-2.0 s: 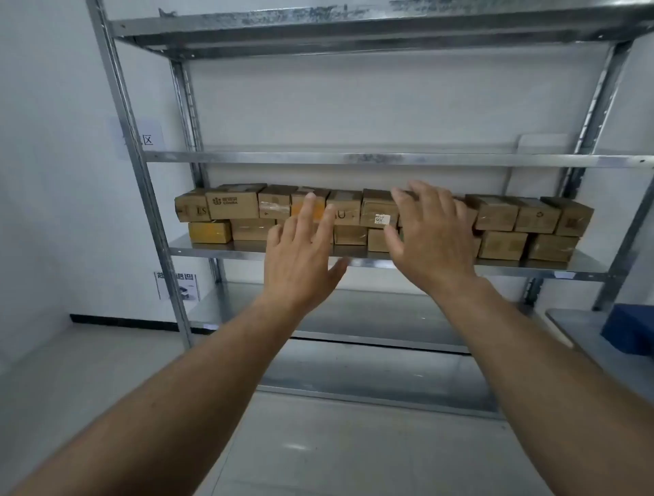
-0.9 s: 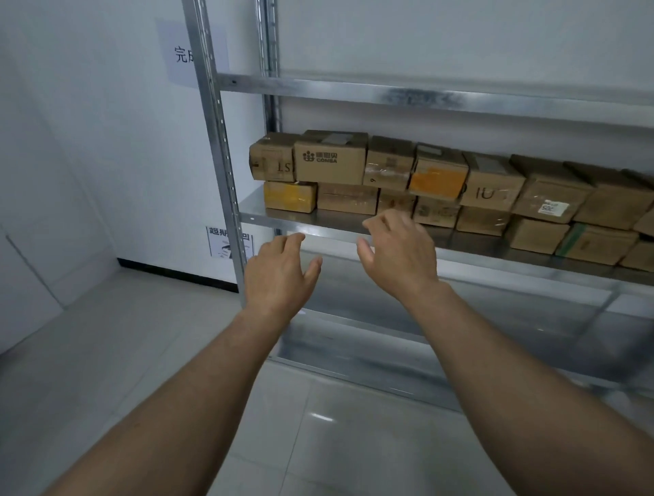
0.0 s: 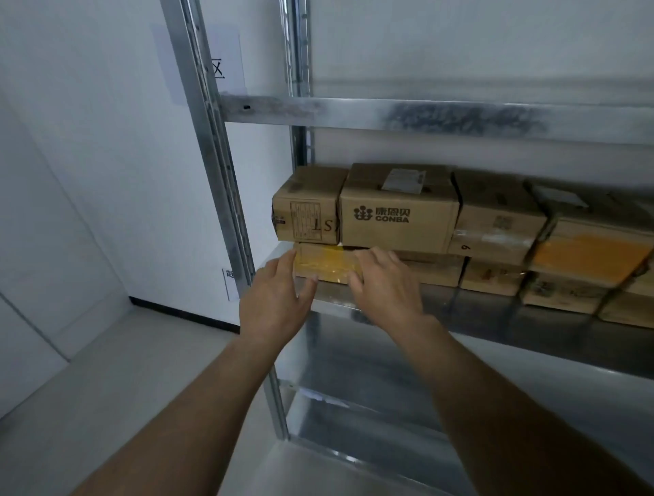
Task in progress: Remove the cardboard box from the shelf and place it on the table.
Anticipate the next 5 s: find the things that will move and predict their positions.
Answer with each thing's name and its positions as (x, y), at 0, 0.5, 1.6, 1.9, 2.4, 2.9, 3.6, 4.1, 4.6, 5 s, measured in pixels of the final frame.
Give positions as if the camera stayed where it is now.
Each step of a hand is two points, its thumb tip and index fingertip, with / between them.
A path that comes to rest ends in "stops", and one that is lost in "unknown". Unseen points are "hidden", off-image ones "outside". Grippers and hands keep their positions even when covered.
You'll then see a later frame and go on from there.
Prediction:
cardboard box with barcode and LS print: (309, 207) (307, 199) (304, 215) (301, 214) (295, 231) (304, 282) outside outside hidden hidden
left hand: (314, 269)/(292, 241) (292, 203)/(283, 189) (276, 210)/(271, 211) (270, 219)/(266, 211) (260, 260)/(267, 237) (274, 349)/(260, 299) (603, 479)/(586, 387) outside outside unknown
right hand: (351, 266)/(354, 253) (317, 224)/(324, 206) (325, 206)/(334, 212) (320, 217)/(334, 216) (315, 256)/(327, 237) (345, 338)/(370, 295) outside outside unknown

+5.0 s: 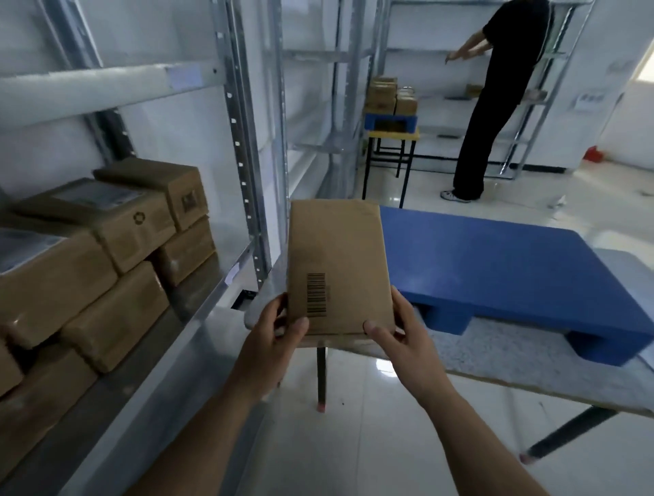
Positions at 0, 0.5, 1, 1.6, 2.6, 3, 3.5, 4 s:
cardboard box with barcode and LS print: (339, 271) (359, 222) (354, 209) (348, 203) (346, 207) (346, 207) (346, 207) hidden
left hand: (311, 314)/(300, 290) (339, 233)/(339, 217) (336, 203)/(336, 198) (329, 197)/(322, 193) (304, 272)/(291, 258) (265, 314)/(240, 301) outside unknown
right hand: (367, 320)/(385, 281) (373, 237)/(384, 223) (363, 210)/(372, 205) (355, 203)/(362, 199) (330, 268)/(329, 258) (293, 303)/(289, 287) outside unknown

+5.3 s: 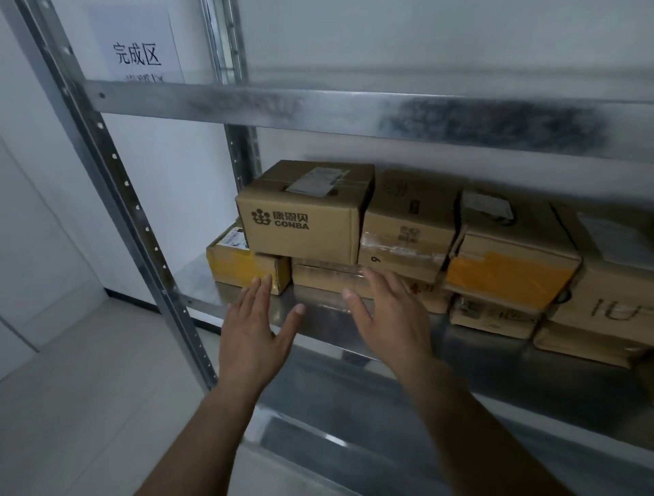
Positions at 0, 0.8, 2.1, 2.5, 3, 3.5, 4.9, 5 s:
CONBA cardboard box: (307, 212) (290, 204) (284, 291) (460, 426) outside hidden hidden hidden
left hand: (305, 303)/(267, 269) (239, 181)/(239, 189) (177, 346)/(181, 294) (323, 494)/(321, 401) outside unknown
right hand: (346, 287)/(361, 259) (323, 207)/(326, 224) (341, 393)/(374, 348) outside unknown

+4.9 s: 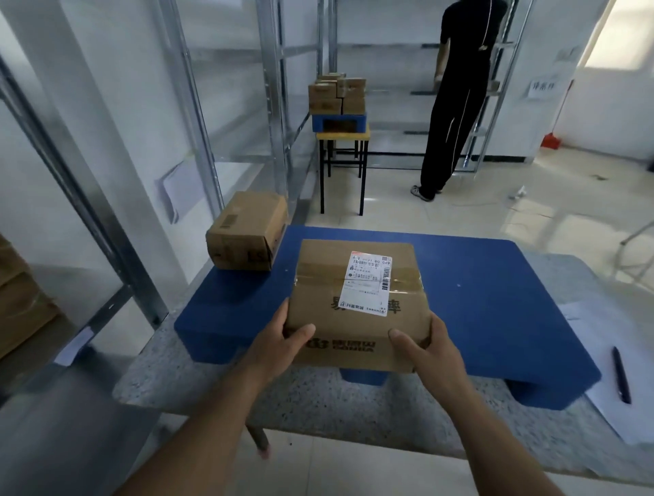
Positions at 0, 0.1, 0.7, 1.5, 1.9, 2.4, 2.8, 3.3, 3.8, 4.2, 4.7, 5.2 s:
CONBA cardboard box: (359, 304) (360, 298) (342, 247) (322, 230) stops
left hand: (316, 320)/(302, 288) (317, 309)/(302, 281) (301, 241)/(286, 221) (265, 228)/(268, 218) (267, 228)/(268, 216) (266, 241)/(263, 232) (233, 326)/(219, 311) (82, 448)/(64, 437) unknown
right hand: (393, 329)/(415, 308) (391, 318)/(413, 300) (361, 250)/(381, 243) (339, 230)/(357, 228) (337, 230)/(356, 231) (326, 246)/(331, 238) (271, 323)/(273, 307) (123, 397)/(128, 372) outside unknown

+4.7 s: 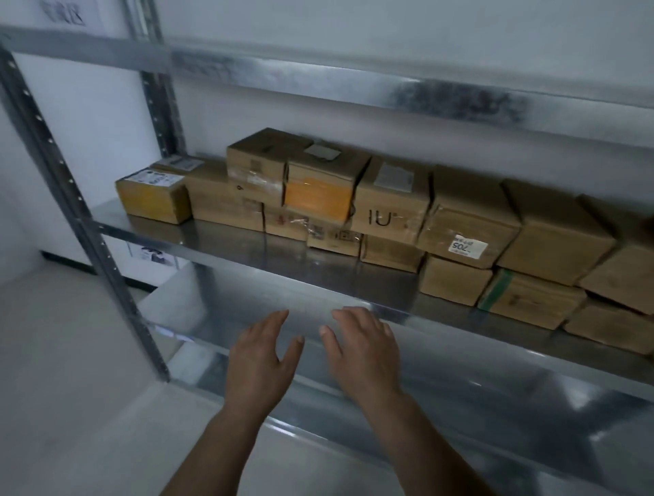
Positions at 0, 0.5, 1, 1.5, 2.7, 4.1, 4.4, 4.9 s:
POP MART cardboard box: (264, 166) (264, 166) (264, 166) (262, 157) (229, 204) outside outside hidden
left hand: (302, 335)/(287, 315) (261, 235)/(247, 214) (243, 170)/(222, 151) (233, 139)/(236, 149) (187, 243)/(189, 205) outside outside unknown
right hand: (325, 327)/(331, 328) (277, 223)/(286, 210) (264, 180)/(280, 165) (260, 167)/(282, 167) (238, 241)/(259, 220) outside unknown

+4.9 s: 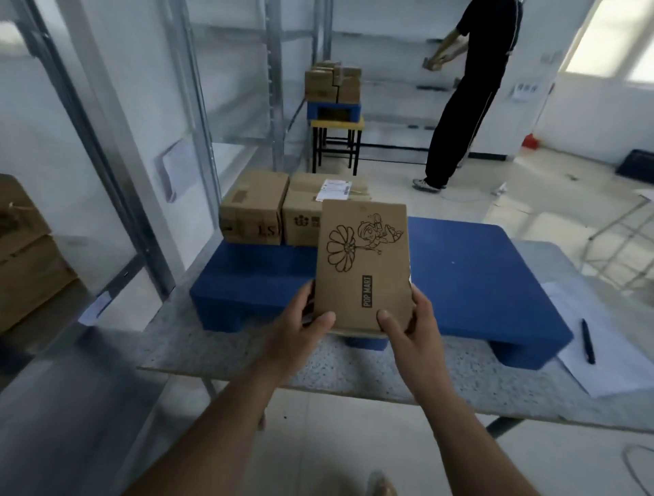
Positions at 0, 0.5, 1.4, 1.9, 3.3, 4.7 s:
POP MART cardboard box: (363, 267) (432, 241) (399, 207) (402, 202) hidden hidden
left hand: (332, 311)/(326, 274) (413, 256)/(408, 240) (372, 203)/(367, 199) (370, 203)/(361, 189) unknown
right hand: (380, 311)/(399, 282) (440, 259)/(453, 245) (409, 215)/(418, 206) (409, 205)/(421, 192) unknown

